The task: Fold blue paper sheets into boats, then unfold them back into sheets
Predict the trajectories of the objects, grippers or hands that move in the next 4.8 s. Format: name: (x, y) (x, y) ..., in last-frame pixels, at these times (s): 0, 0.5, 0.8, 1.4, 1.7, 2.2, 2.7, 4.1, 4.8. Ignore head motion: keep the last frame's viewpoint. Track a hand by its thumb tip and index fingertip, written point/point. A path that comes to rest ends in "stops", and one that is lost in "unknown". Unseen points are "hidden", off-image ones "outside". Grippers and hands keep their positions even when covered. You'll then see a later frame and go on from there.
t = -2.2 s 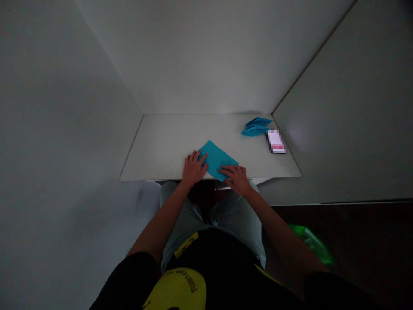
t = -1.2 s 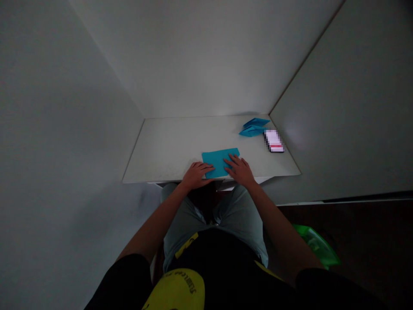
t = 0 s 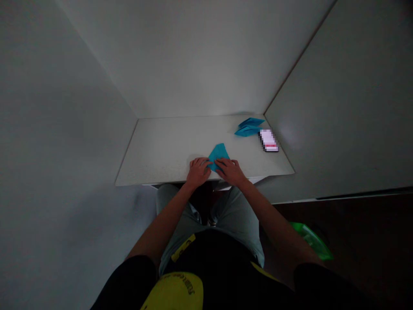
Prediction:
blue paper sheet / boat: (218, 158) (212, 159) (212, 163) (212, 165) (213, 165) (214, 167) (213, 163) (210, 168) (210, 175)
left hand: (209, 169)/(213, 164) (210, 174)/(209, 163) (207, 175)/(207, 168) (204, 170)/(205, 168) (203, 167)/(203, 163) (200, 166)/(201, 163) (202, 172)/(211, 167) (196, 165)/(198, 160) (194, 177)/(198, 174)
right hand: (217, 170)/(214, 162) (212, 165)/(216, 157) (213, 174)/(215, 161) (217, 173)/(217, 168) (222, 166)/(219, 163) (229, 167)/(225, 167) (215, 174)/(211, 166) (224, 164)/(219, 160) (227, 177)/(221, 173)

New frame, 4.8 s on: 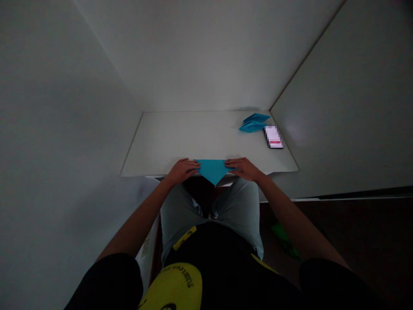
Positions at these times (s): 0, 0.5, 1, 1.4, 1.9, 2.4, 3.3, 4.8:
blue paper sheet / boat: (213, 170) (213, 172) (213, 171) (213, 175) (213, 177) (214, 151) (213, 151) (217, 149)
left hand: (197, 171)/(201, 168) (200, 169)/(200, 163) (198, 170)/(196, 162) (200, 170)/(199, 159) (198, 177)/(200, 171) (202, 155)/(200, 154) (201, 156)/(199, 152) (204, 160)/(205, 159)
right hand: (229, 172)/(223, 167) (231, 178)/(225, 169) (227, 170)/(225, 161) (228, 169)/(228, 167) (230, 177)/(227, 173) (231, 153)/(230, 153) (228, 156)/(227, 153) (216, 148)/(221, 143)

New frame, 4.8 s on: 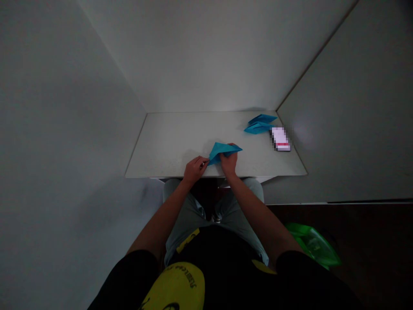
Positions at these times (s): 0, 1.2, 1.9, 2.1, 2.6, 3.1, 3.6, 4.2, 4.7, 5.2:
blue paper sheet / boat: (221, 151) (212, 158) (212, 164) (212, 165) (214, 171) (221, 163) (221, 155) (223, 163) (225, 161) (224, 157)
left hand: (208, 162)/(209, 161) (202, 157)/(205, 150) (204, 161)/(203, 156) (205, 162)/(208, 158) (205, 174)/(210, 169) (216, 163)/(216, 162) (219, 159)/(218, 155) (223, 164)/(223, 155) stops
right hand: (220, 150)/(226, 145) (223, 157)/(218, 152) (220, 161)/(220, 157) (221, 163)/(215, 159) (222, 175)/(217, 168) (229, 158)/(226, 157) (220, 156)/(225, 146) (223, 156)/(220, 150) stops

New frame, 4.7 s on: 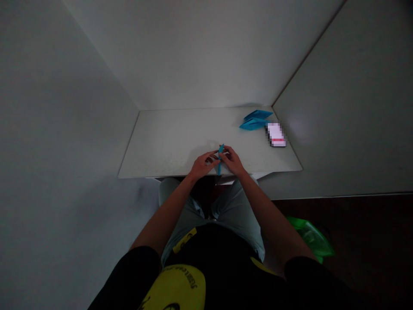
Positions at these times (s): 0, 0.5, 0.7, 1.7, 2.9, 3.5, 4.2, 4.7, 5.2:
blue paper sheet / boat: (220, 158) (220, 154) (219, 154) (215, 154) (216, 149) (214, 153) (212, 154) (235, 147) (255, 135)
left hand: (218, 161)/(218, 151) (218, 163)/(217, 153) (217, 162)/(217, 154) (209, 156)/(212, 148) (203, 147)/(204, 153) (210, 155)/(208, 155) (195, 146)/(199, 149) (200, 148)/(206, 150) (206, 151)/(209, 156)
right hand: (219, 154)/(219, 147) (217, 156)/(218, 148) (216, 157)/(218, 149) (223, 155)/(223, 147) (229, 148)/(230, 151) (220, 157)/(226, 151) (224, 154)/(225, 147) (251, 157)/(246, 155) (270, 135)/(265, 133)

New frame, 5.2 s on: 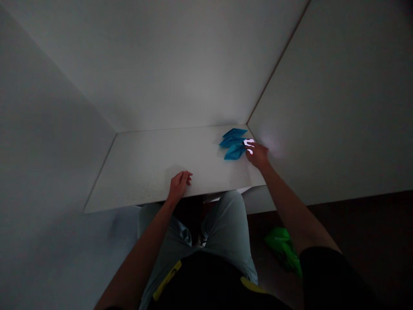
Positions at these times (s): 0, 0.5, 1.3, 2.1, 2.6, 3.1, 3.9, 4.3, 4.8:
blue paper sheet / boat: (235, 152) (237, 152) (236, 153) (192, 140) (187, 140) (187, 138) (186, 143) stops
left hand: (188, 171)/(192, 175) (191, 173)/(194, 176) (194, 175)/(194, 178) (183, 152)/(175, 144) (186, 144)/(186, 135) (181, 141)/(184, 134) (184, 138)/(184, 134) (184, 136)/(186, 135) (187, 138)/(186, 136)
right hand: (247, 151)/(243, 148) (232, 172)/(228, 172) (236, 157)/(234, 154) (192, 137)/(196, 138) (188, 138)/(189, 137) (192, 137)/(193, 134) (189, 141)/(192, 137) (188, 139)/(192, 136) (190, 136)/(191, 137)

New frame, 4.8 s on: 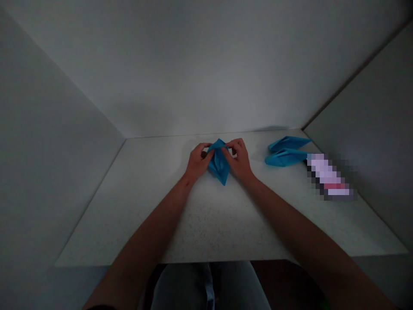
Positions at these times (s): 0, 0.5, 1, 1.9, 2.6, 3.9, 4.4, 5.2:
blue paper sheet / boat: (219, 161) (219, 160) (217, 160) (208, 153) (221, 155) (219, 150) (217, 150) (216, 135)
left hand: (215, 149)/(214, 147) (217, 151)/(215, 147) (214, 148)/(217, 152) (197, 139)/(200, 146) (215, 150)/(217, 154) (184, 136)/(186, 142) (188, 136)/(188, 142) (192, 139)/(185, 136)
right hand: (222, 148)/(223, 148) (224, 148)/(225, 149) (215, 155)/(214, 148) (219, 153)/(224, 136) (219, 151)/(222, 146) (261, 133)/(256, 141) (254, 133)/(251, 138) (243, 135)/(242, 141)

